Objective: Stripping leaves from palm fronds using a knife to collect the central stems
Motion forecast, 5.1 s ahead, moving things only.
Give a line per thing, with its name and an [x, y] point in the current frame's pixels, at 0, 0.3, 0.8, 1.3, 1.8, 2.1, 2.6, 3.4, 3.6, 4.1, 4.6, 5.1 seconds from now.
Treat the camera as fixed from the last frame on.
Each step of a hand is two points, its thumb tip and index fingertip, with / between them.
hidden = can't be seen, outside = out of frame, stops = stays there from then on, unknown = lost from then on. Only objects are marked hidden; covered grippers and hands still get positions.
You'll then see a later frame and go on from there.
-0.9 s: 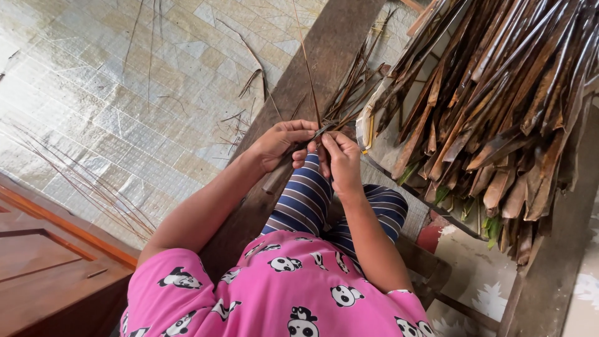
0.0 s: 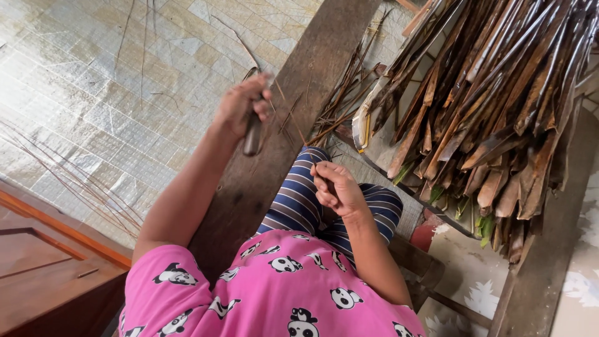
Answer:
wooden-handled knife: [256, 117] [269, 136] [277, 149] [271, 131] [288, 157] [281, 148] [254, 111] [283, 154] [270, 139] [290, 157] [270, 133] [290, 153]
thin palm leaf stem: [279, 101] [307, 88] [297, 92] [302, 87] [297, 77] [296, 84] [291, 95] [295, 89] [290, 95] [300, 80] [292, 98] [298, 88]
left hand: [267, 84]/[272, 77] [286, 105]/[291, 95] [302, 122]/[305, 117] [284, 101]/[291, 89] [314, 137]/[317, 132] [307, 127]/[309, 124] [265, 84]/[270, 71] [308, 131]/[311, 127] [291, 110]/[294, 105] [312, 135]/[317, 129] [282, 102]/[287, 93] [308, 127]/[315, 121]
right hand: [319, 164]/[313, 169] [324, 141]/[317, 144] [322, 150]/[315, 153] [330, 156]/[322, 159] [327, 149]/[320, 153] [327, 156]/[319, 160] [331, 163]/[327, 162] [326, 154]/[327, 152] [326, 160]/[326, 157] [331, 148]/[324, 150] [331, 164]/[324, 167] [329, 151]/[320, 148]

